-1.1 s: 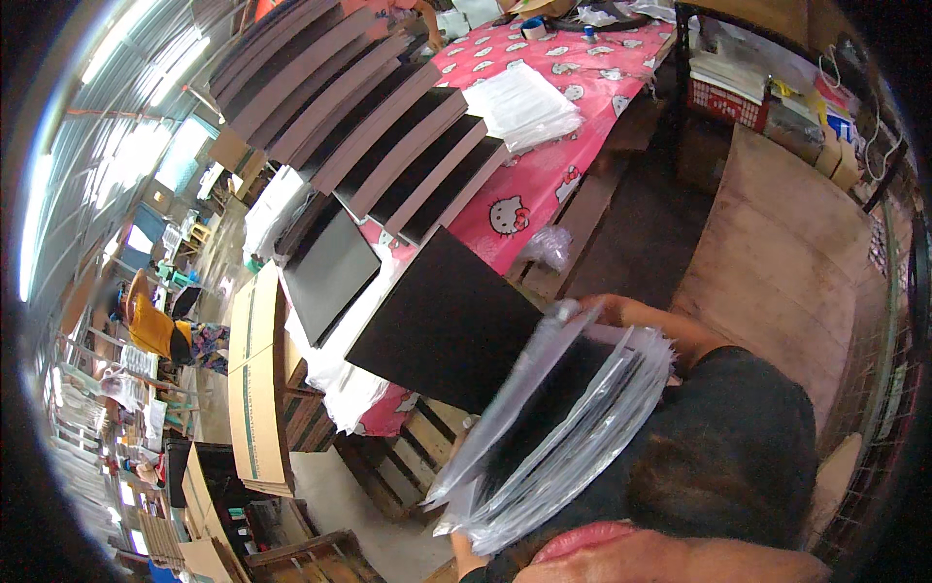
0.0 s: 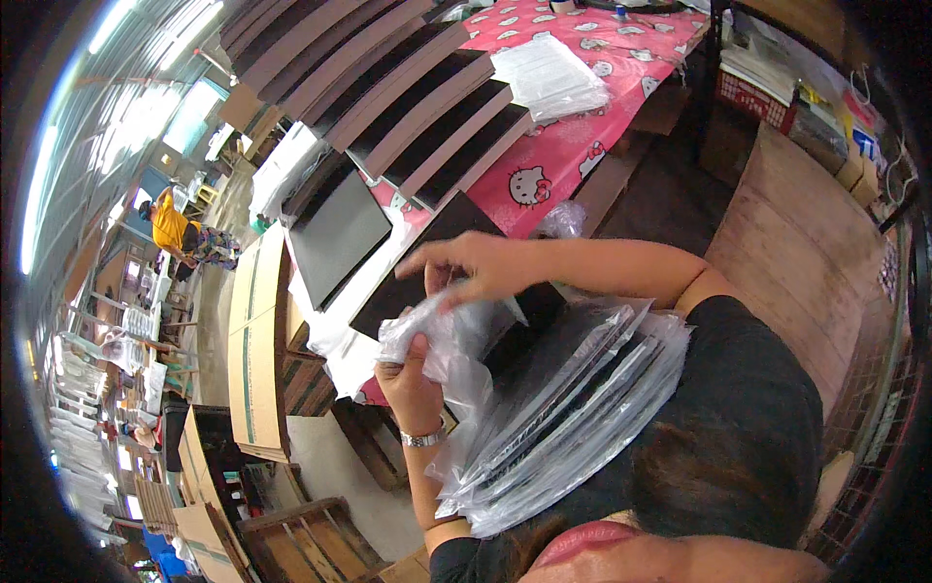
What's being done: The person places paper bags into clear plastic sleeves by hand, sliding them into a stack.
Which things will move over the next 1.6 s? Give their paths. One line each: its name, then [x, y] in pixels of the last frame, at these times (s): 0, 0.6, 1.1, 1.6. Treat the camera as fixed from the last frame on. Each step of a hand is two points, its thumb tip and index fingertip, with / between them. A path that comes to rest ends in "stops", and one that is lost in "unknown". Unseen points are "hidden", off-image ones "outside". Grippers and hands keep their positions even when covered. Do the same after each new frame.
clear plastic sleeve: [444, 338] [454, 356] [460, 340] [453, 334]
left hand: [423, 339]/[412, 317] [430, 341]/[430, 333] [421, 321]/[414, 330] [432, 318]/[421, 333]
right hand: [446, 317]/[404, 281] [442, 327]/[450, 320] [437, 298]/[439, 292] [429, 283]/[431, 280]

